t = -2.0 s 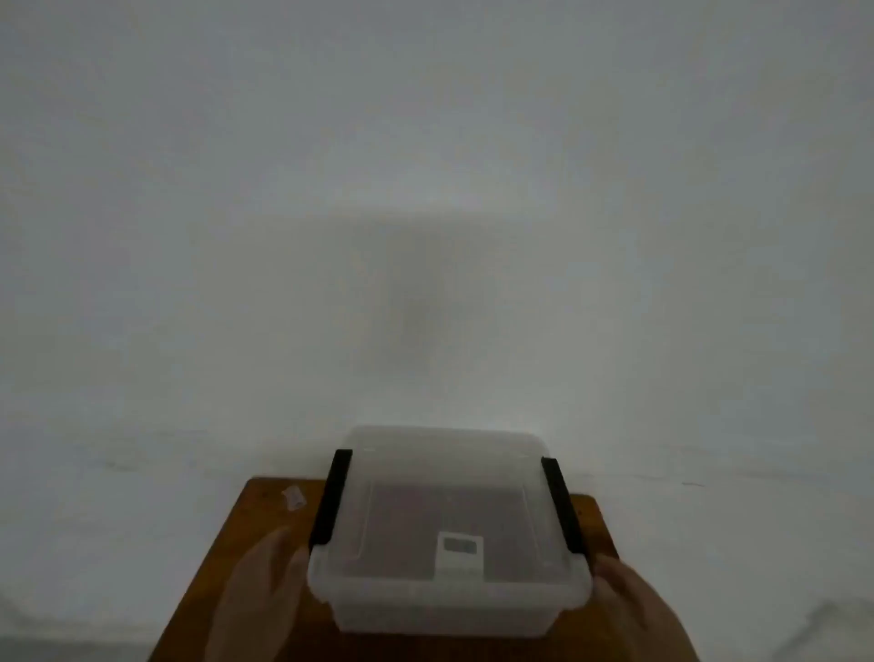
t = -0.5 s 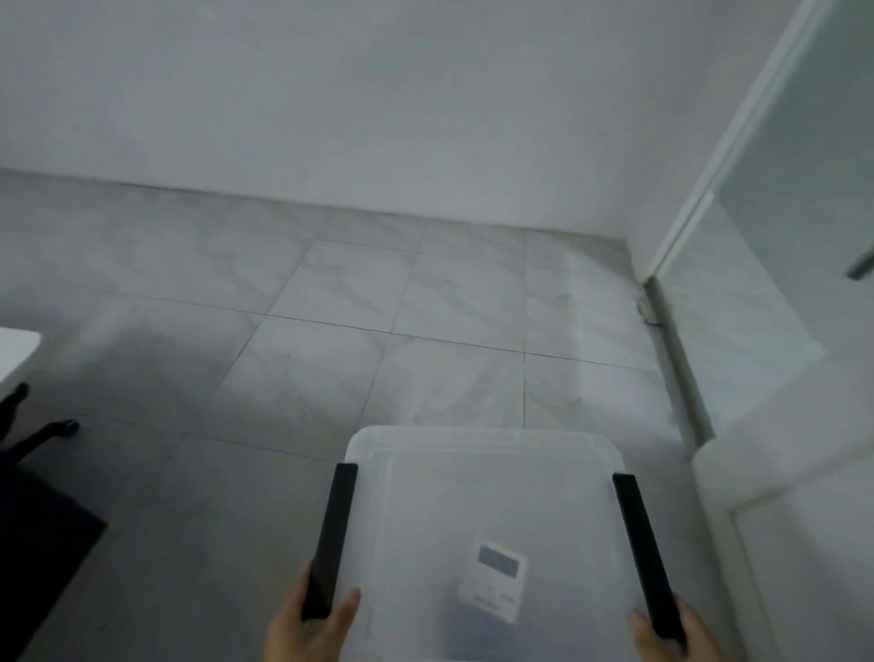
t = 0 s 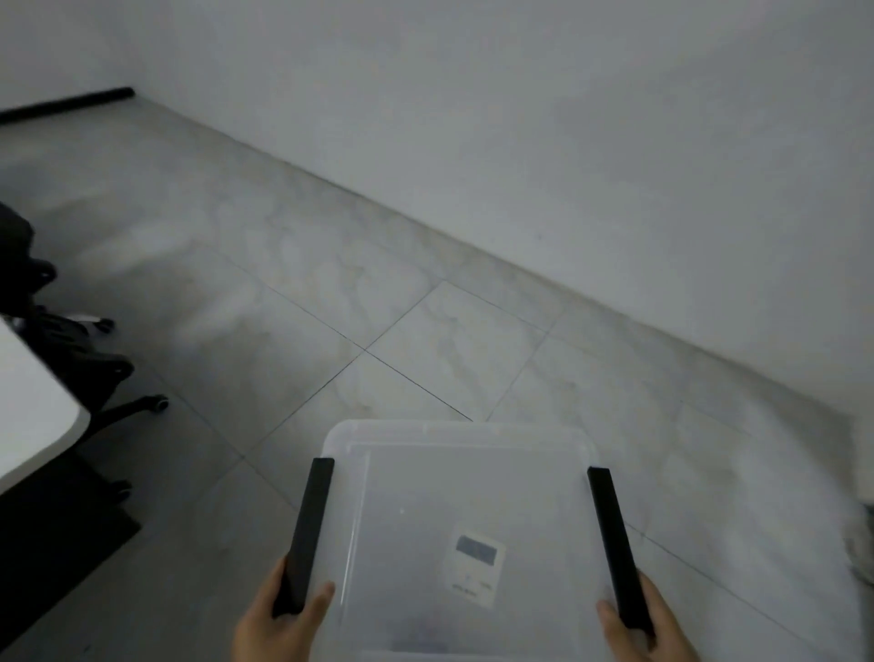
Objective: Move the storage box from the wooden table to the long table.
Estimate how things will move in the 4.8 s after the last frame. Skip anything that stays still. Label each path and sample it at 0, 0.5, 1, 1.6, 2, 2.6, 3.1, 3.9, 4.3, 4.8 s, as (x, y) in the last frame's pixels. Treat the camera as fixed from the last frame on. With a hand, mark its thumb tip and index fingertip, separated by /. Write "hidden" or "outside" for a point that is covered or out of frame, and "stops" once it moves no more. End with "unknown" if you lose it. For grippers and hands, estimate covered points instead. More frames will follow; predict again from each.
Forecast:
clear plastic storage box with black latches: hidden hidden (335, 187) (230, 122) (167, 82) (92, 54) (36, 33) outside outside outside
clear plastic box lid: hidden hidden (330, 179) (226, 117) (162, 77) (89, 51) (33, 31) outside outside outside
small white digital hygrometer: hidden hidden (341, 198) (239, 137) (176, 99) (106, 73) (51, 53) outside outside outside

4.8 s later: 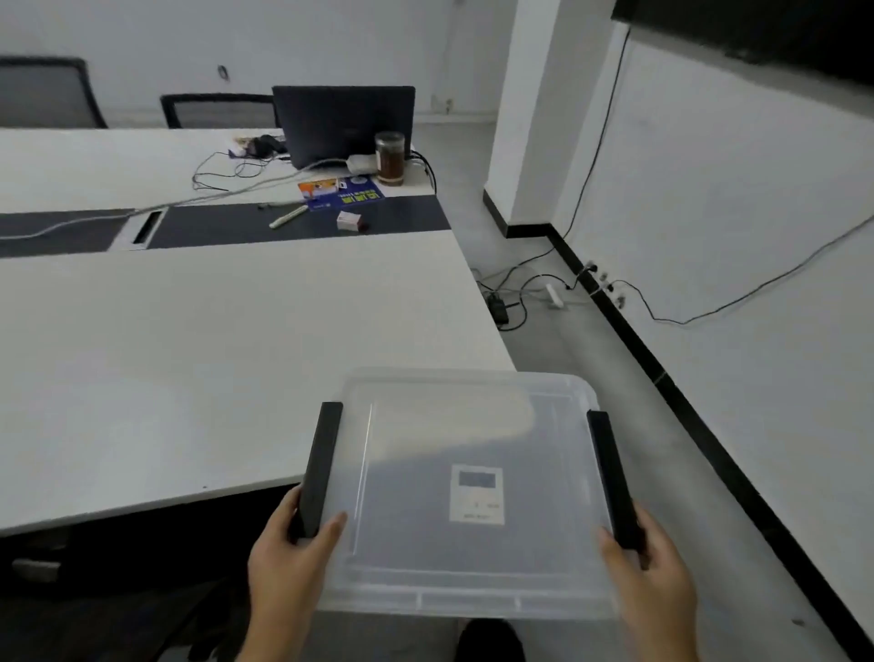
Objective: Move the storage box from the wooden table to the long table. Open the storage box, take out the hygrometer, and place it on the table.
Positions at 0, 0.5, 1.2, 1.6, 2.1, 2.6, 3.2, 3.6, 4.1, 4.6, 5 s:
clear plastic storage box with black latches: (468, 505) (378, 348) (362, 330) stops
clear plastic box lid: (468, 482) (372, 321) (355, 301) (355, 301) (355, 301) (355, 301) (355, 301) (353, 307) (273, 291) (102, 406) (102, 412)
small white digital hygrometer: (477, 494) (390, 368) (377, 358) stops
left hand: (343, 517)/(317, 482) (285, 341)/(276, 341) (336, 285)/(324, 275) (340, 283)/(318, 273) (337, 279)/(320, 269) (267, 311)/(256, 329) (249, 320)/(231, 323) (266, 334)/(265, 344) (170, 341)/(149, 344) (79, 456)/(9, 500) (82, 452)/(19, 482)
right hand: (589, 532)/(616, 499) (461, 345)/(472, 329) (439, 301)/(453, 308) (442, 298)/(451, 305) (425, 290)/(453, 305) (357, 288)/(377, 300) (356, 275)/(368, 281) (426, 310)/(453, 330) (360, 258)/(373, 260) (138, 365)/(160, 325) (143, 361)/(176, 339)

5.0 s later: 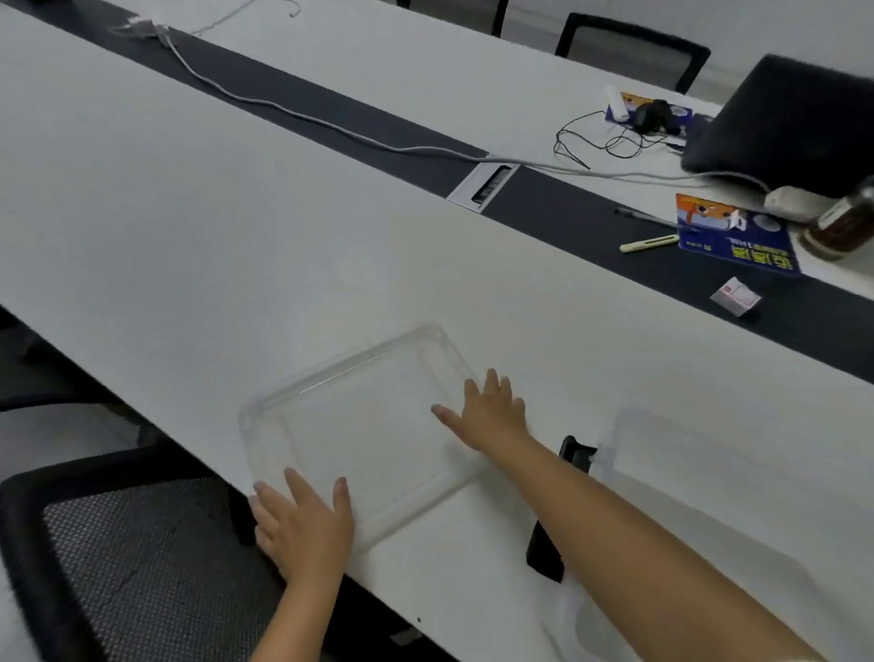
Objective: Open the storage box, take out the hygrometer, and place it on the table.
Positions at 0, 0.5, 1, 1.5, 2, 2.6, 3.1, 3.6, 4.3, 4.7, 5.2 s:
small white digital hygrometer: (708, 603) (708, 603) (699, 562) (844, 600) (836, 631) (796, 611) (824, 525) (729, 350) (708, 328) stops
left hand: (338, 484)/(283, 473) (622, 472)/(597, 418) (608, 485)/(590, 432) outside/(848, 572) outside/(832, 572) (773, 622)/(791, 590) (744, 497)/(752, 459) (662, 420)/(673, 422) (690, 412)/(690, 392) (390, 463)/(357, 448) (284, 502)/(247, 498)
right hand: (432, 405)/(468, 377) (732, 540)/(733, 493) (699, 599)/(700, 534) outside/(839, 619) outside/(855, 658) outside/(834, 628) outside (750, 355)/(746, 358) (721, 322)/(737, 324) (472, 376)/(477, 346) (457, 385)/(482, 379)

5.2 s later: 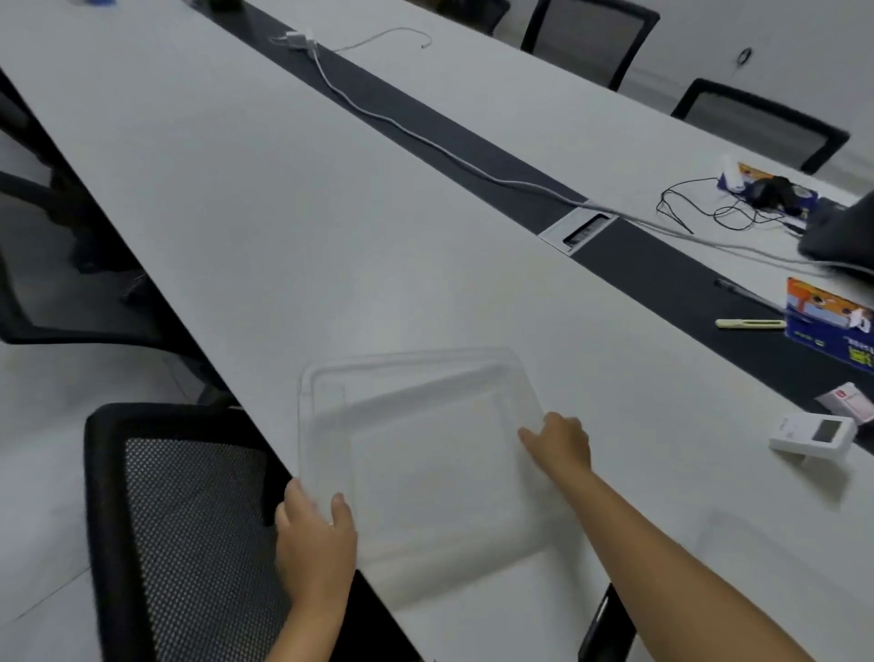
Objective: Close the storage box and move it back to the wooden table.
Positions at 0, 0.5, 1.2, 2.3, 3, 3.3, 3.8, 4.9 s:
clear plastic box lid: (430, 457) (719, 492) outside outside stops
left hand: (335, 497)/(300, 482) (552, 461)/(517, 428) (699, 634)/outside outside outside outside outside/(869, 661) (712, 628)/(671, 615)
right hand: (522, 424)/(548, 425) outside outside outside outside outside outside outside

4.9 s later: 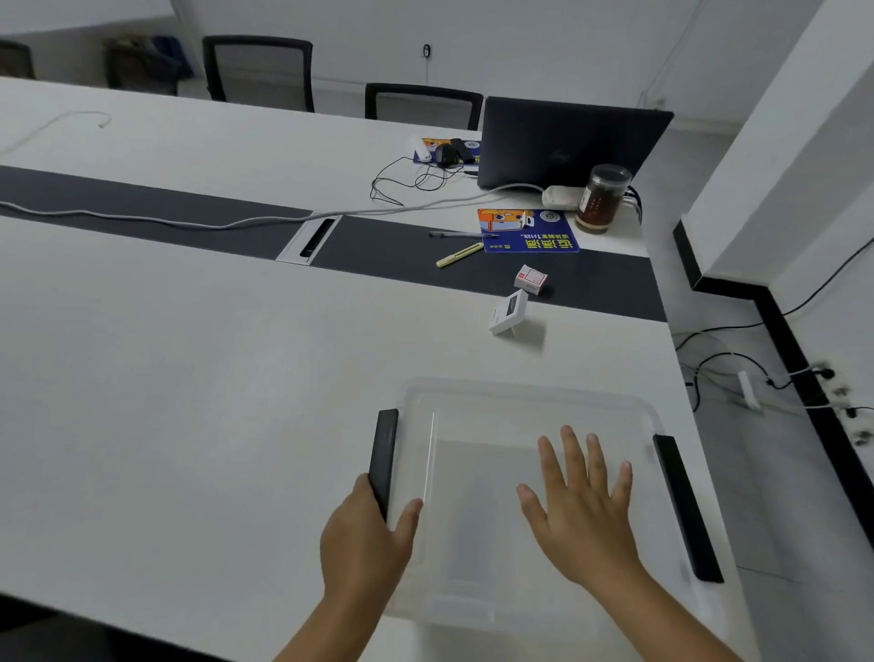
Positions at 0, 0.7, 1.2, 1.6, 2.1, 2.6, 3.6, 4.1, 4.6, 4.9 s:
clear plastic storage box with black latches: (537, 519) (529, 517) outside hidden hidden hidden hidden hidden outside outside
clear plastic box lid: (537, 501) (530, 501) outside hidden hidden hidden hidden hidden outside outside
left hand: (414, 485)/(382, 496) (418, 490)/(382, 452) outside unknown
right hand: (535, 496)/(541, 433) (655, 531)/(686, 495) (566, 589)/(560, 493) outside unknown

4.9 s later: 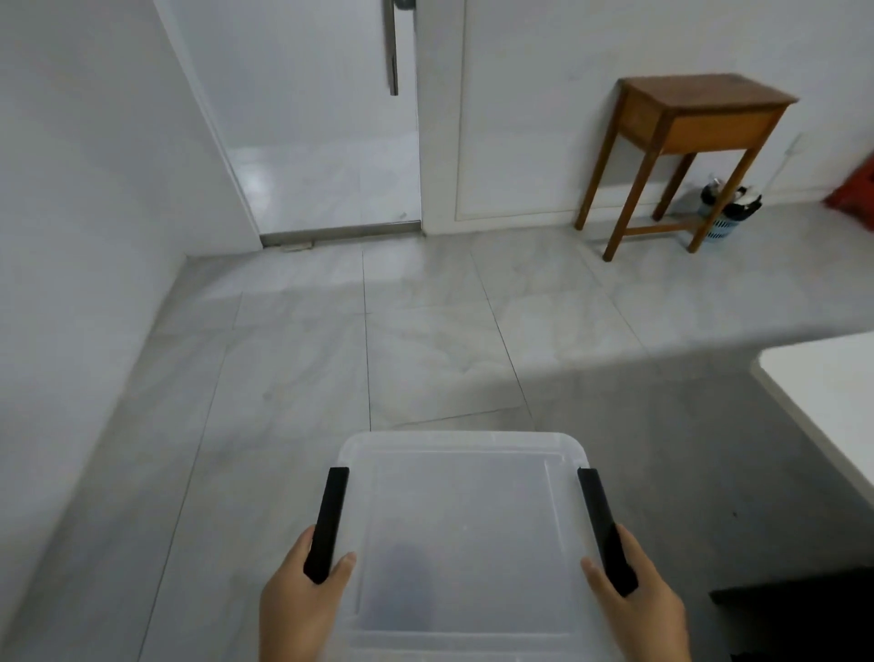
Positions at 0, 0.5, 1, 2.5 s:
clear plastic storage box with black latches: (467, 560) (515, 277) (590, 177) (781, 62)
clear plastic box lid: (467, 542) (518, 270) (592, 174) (783, 59)
left hand: (353, 552)/(331, 521) (457, 257)/(446, 247) (547, 165)/(535, 160) (746, 56)/(739, 56)
right hand: (578, 561)/(607, 520) (575, 290)/(601, 287) (636, 186)/(657, 186) (822, 63)/(835, 62)

